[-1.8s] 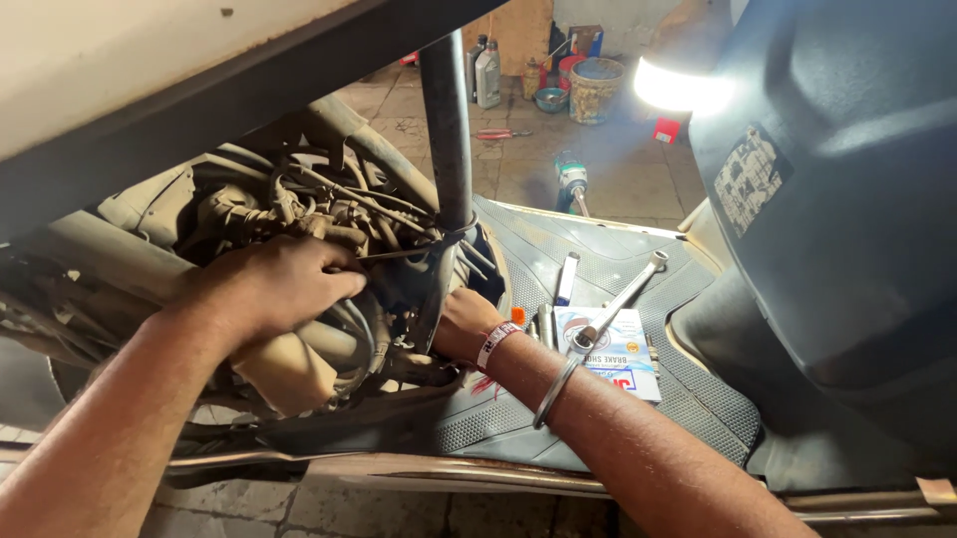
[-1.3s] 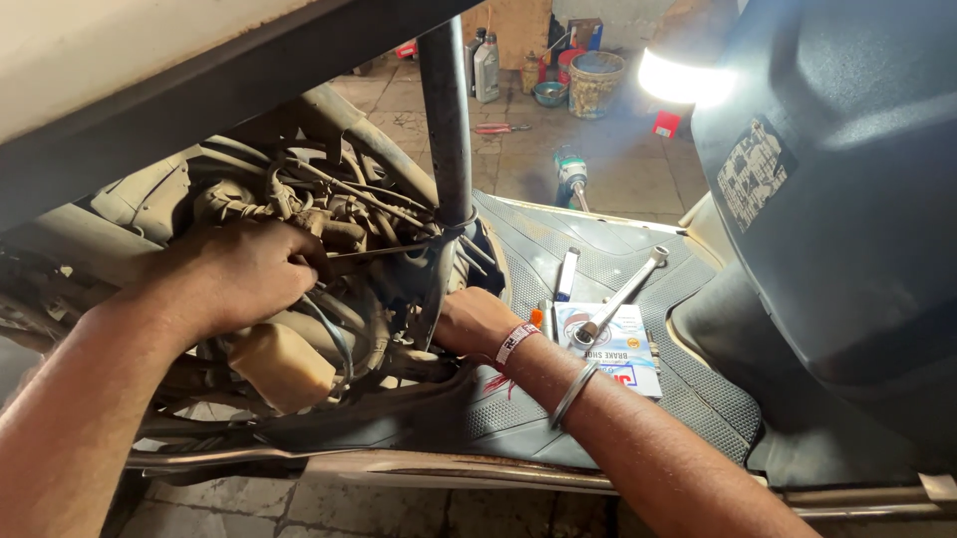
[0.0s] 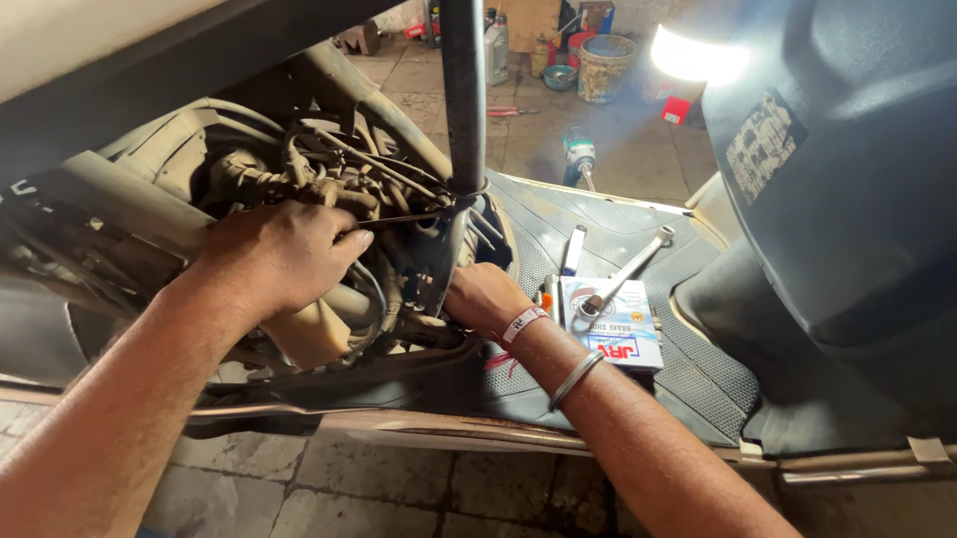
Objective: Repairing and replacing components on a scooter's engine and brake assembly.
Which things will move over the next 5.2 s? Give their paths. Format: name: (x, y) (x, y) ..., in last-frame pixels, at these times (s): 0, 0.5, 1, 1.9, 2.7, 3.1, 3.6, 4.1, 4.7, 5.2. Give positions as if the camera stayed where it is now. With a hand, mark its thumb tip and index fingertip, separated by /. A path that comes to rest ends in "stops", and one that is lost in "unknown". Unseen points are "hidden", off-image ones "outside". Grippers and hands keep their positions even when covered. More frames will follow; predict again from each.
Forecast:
right hand: (446, 291)/(454, 295) (400, 305)/(405, 305) (445, 294)/(443, 294) (439, 286)/(431, 281) (424, 293)/(427, 281) (421, 291)/(420, 275) (438, 294)/(433, 294) (438, 294)/(424, 284) (439, 293)/(425, 286) (442, 293)/(430, 289)

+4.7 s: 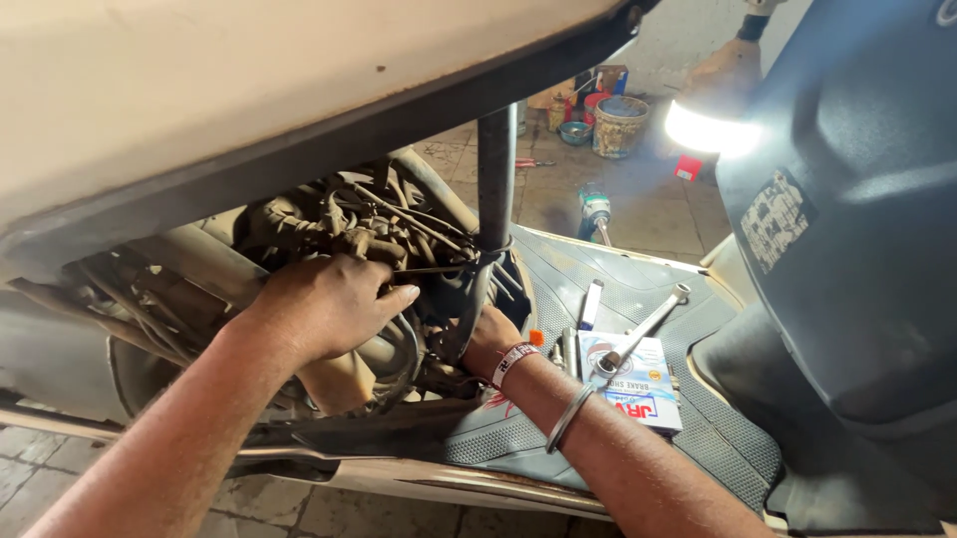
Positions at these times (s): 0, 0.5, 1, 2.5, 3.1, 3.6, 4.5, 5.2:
left hand: (413, 294)/(375, 294) (384, 277)/(347, 268) (427, 285)/(383, 285) (523, 369)/(520, 358) (483, 417)/(474, 411) (490, 426)/(470, 415) (450, 291)/(420, 204) (435, 268)/(433, 207)
right hand: (449, 336)/(435, 327) (452, 336)/(439, 330) (450, 335)/(444, 332) (474, 323)/(477, 330) (459, 328)/(457, 329) (459, 333)/(460, 336) (460, 335)/(455, 334) (454, 329)/(445, 323)

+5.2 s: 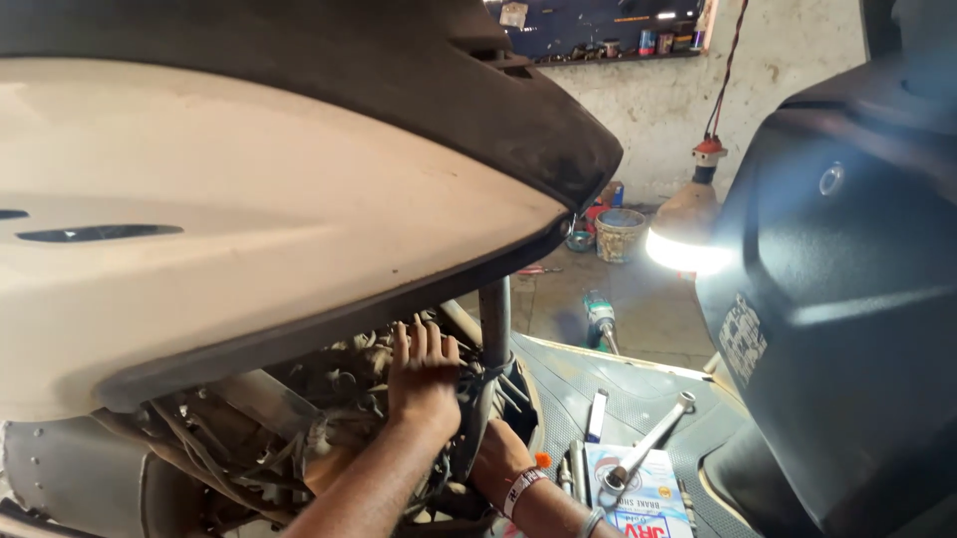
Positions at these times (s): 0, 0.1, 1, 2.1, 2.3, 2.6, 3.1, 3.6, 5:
yellow oil squeeze bottle: hidden hidden (619, 192) (590, 392) (579, 462) (541, 500) (528, 484) (531, 484) (536, 483)
left hand: (443, 387)/(443, 330) (442, 391)/(445, 332) (464, 407)/(456, 350) (449, 406)/(441, 347) (444, 417)/(442, 342) (428, 415)/(442, 342) (432, 423)/(442, 347) (436, 413)/(442, 347) (416, 398)/(437, 344)
right hand: (462, 444)/(454, 437) (459, 443)/(452, 440) (654, 286)/(627, 272) (596, 418)/(582, 401) (581, 496)/(575, 478) (534, 510)/(556, 513) (519, 486)/(526, 494) stops

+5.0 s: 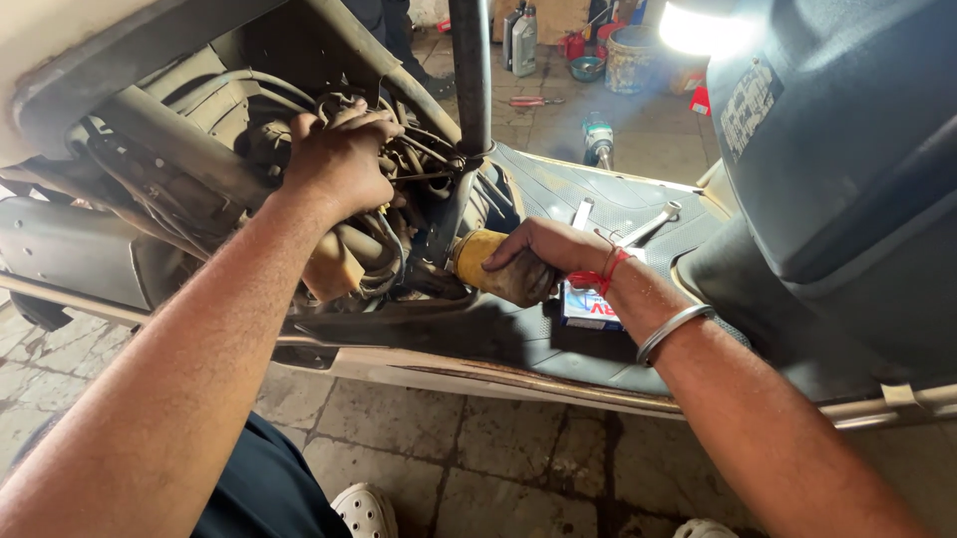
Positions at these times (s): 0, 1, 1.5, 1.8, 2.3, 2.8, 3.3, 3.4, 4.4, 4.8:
yellow oil squeeze bottle: (501, 266) (504, 271) (503, 277) (524, 276) (569, 256) (674, 203) (660, 205) (663, 206) (662, 195) (662, 195)
thin yellow tube: hidden (547, 94) (547, 94) (547, 94) (574, 82) (530, 100) (541, 128) (572, 136) (657, 172) (668, 200)
left hand: (378, 184)/(397, 131) (384, 188)/(388, 133) (391, 189)/(385, 143) (485, 166)/(468, 153) (582, 179)/(556, 171) (485, 216)/(479, 186) (449, 301)/(466, 279) (462, 309)/(478, 290) (482, 278)/(501, 281) (500, 276)/(512, 248)
right hand: (489, 260)/(493, 272) (491, 258)/(496, 273) (493, 265)/(497, 281) (512, 274)/(521, 294) (565, 267)/(555, 250) (636, 224)/(674, 200) (630, 236)/(700, 198) (632, 234)/(696, 182) (587, 277)/(599, 272) (549, 289)/(546, 282)

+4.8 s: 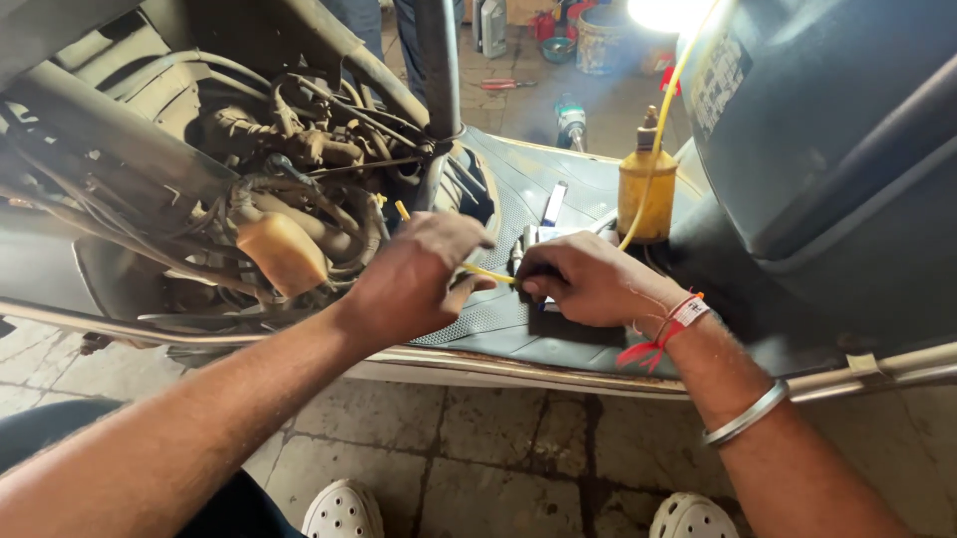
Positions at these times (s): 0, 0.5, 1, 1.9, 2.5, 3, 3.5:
thin yellow tube: (648, 187) (684, 194) (690, 188) (613, 186) (608, 198) (611, 194) (616, 192)
left hand: (474, 275)/(486, 245) (573, 219)/(556, 206) (497, 228)/(470, 213) (444, 242)/(447, 265) (334, 229)/(332, 226) stops
right hand: (527, 286)/(523, 278) (564, 286)/(562, 278) (576, 266)/(563, 254) (484, 253)/(472, 249) (453, 257)/(448, 258) (443, 247)/(442, 249) (444, 253)/(446, 255)

